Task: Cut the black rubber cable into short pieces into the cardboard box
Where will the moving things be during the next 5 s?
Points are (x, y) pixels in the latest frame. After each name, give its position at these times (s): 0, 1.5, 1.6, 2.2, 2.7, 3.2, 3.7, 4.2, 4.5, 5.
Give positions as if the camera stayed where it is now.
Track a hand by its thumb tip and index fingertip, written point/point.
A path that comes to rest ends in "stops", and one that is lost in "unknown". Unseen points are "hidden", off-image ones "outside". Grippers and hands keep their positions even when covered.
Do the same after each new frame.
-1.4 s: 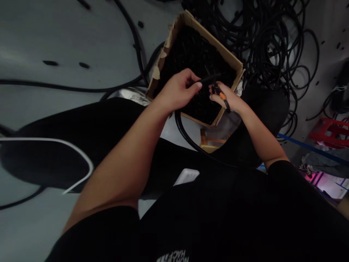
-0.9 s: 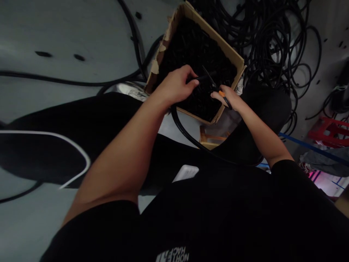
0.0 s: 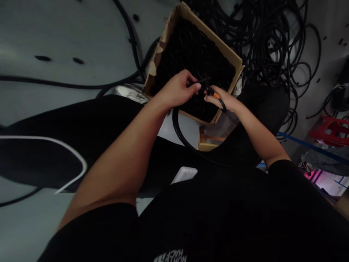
black ribbed rubber cable: (176, 125) (187, 126) (191, 126) (189, 126) (184, 127) (183, 128) (182, 126) (183, 127) (187, 124) (194, 119)
black scissors with orange band: (212, 92) (213, 95) (213, 91) (213, 90) (210, 93) (213, 93) (217, 92) (213, 95) (217, 83) (237, 71)
left hand: (200, 85)/(195, 84) (204, 84)/(202, 81) (204, 85)/(204, 83) (206, 83)/(202, 83) (197, 86)/(196, 84) (203, 87)/(203, 87) (199, 81)/(195, 89) (201, 93)/(201, 90) (208, 94)/(207, 90) (207, 79)/(202, 81)
right hand: (201, 100)/(204, 95) (208, 101)/(213, 102) (208, 99)/(210, 98) (204, 99)/(209, 95) (207, 99)/(213, 102) (206, 102)/(209, 96) (210, 100)/(217, 96) (208, 103)/(214, 100) (203, 88)/(213, 90) (215, 62)/(220, 73)

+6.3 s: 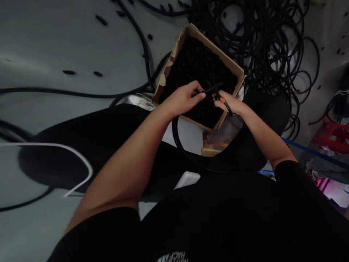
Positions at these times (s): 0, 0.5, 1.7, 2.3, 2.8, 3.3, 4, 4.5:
black ribbed rubber cable: (175, 131) (175, 131) (176, 135) (184, 132) (184, 132) (186, 132) (192, 131) (196, 128)
black scissors with orange band: (218, 97) (218, 99) (216, 104) (214, 100) (213, 97) (217, 102) (213, 97) (217, 93)
left hand: (207, 96)/(202, 95) (197, 93)/(197, 95) (200, 104)/(201, 104) (200, 97)/(203, 92) (202, 97)/(203, 91) (200, 98)/(198, 93) (208, 90)/(202, 90) (204, 90)/(199, 86)
right hand: (213, 104)/(214, 100) (214, 106)/(219, 107) (214, 112)/(218, 110) (212, 108)/(213, 105) (208, 103)/(214, 102) (216, 108)/(220, 110) (207, 104)/(212, 100) (213, 98)/(218, 99)

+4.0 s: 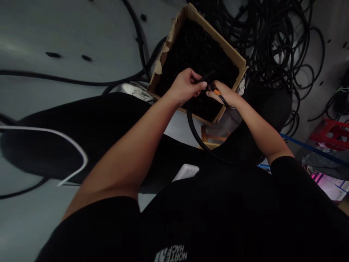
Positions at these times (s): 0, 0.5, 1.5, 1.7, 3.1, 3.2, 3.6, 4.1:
black scissors with orange band: (213, 88) (217, 85) (216, 88) (215, 89) (214, 95) (215, 93) stops
left hand: (208, 81)/(201, 80) (204, 81)/(198, 76) (205, 77)/(196, 74) (210, 83)/(199, 80) (208, 92)/(205, 88) (211, 92)/(207, 88) (207, 87)/(204, 87) (207, 91)/(206, 86)
right hand: (207, 96)/(211, 91) (213, 90)/(218, 91) (211, 96)/(213, 93) (211, 98)/(212, 93) (212, 103)/(214, 103) (212, 101)/(214, 99) (214, 102)/(218, 93) (205, 102)/(215, 99)

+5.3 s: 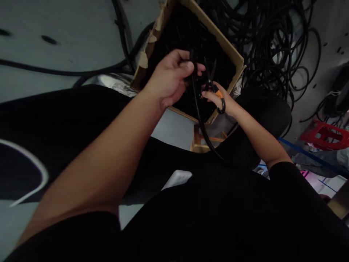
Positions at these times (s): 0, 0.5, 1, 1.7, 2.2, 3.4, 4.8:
black ribbed rubber cable: (199, 114) (191, 80) (160, 118) (161, 129) (171, 137) (171, 135) (169, 133)
black scissors with orange band: (212, 87) (206, 76) (218, 77) (223, 95) (220, 95) (227, 99) (229, 101)
left hand: (204, 71)/(193, 62) (186, 38)/(185, 40) (191, 60)/(190, 49) (191, 81)/(201, 78) (205, 92)/(208, 91) (208, 91)/(209, 93) (206, 93)/(203, 96)
right hand: (195, 90)/(201, 89) (183, 78)/(195, 87) (206, 85)/(201, 69) (204, 94)/(211, 87) (204, 99)/(208, 76) (207, 98)/(219, 91) (210, 98)/(222, 95)

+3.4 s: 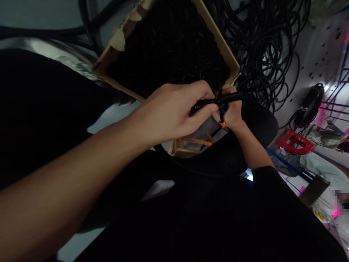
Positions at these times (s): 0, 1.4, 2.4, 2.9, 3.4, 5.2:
black ribbed rubber cable: (161, 151) (162, 151) (154, 146) (187, 132) (177, 124) (152, 135)
black scissors with orange band: (221, 108) (224, 111) (217, 101) (231, 81) (230, 77) hidden
left hand: (211, 105)/(209, 104) (210, 109)/(203, 108) (202, 95)/(198, 90) (217, 105)/(210, 97) (208, 70)/(197, 60) (203, 91)/(193, 98)
right hand: (201, 104)/(213, 97) (205, 105)/(216, 102) (200, 99)/(212, 99) (211, 90)/(208, 80) (209, 89)/(209, 69) unknown

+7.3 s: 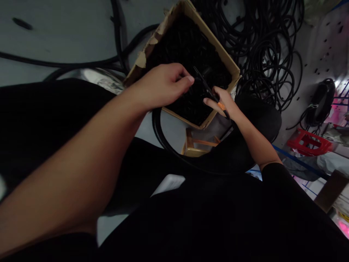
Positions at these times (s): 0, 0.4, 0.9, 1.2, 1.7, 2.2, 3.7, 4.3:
black ribbed rubber cable: (157, 127) (158, 131) (182, 123) (182, 126) (178, 128) (165, 131) (174, 132) (176, 137)
left hand: (192, 81)/(188, 86) (202, 91)/(197, 101) (196, 87)/(194, 83) (207, 91)/(198, 89) (204, 86)/(191, 83) (202, 85)/(194, 88) (203, 86)/(195, 84) (206, 94)/(201, 89)
right hand: (195, 100)/(213, 97) (203, 107)/(213, 102) (202, 105)/(207, 100) (199, 106)/(204, 99) (197, 101)/(213, 100) (199, 101)/(214, 98) (199, 100)/(211, 97) (203, 104)/(206, 95)

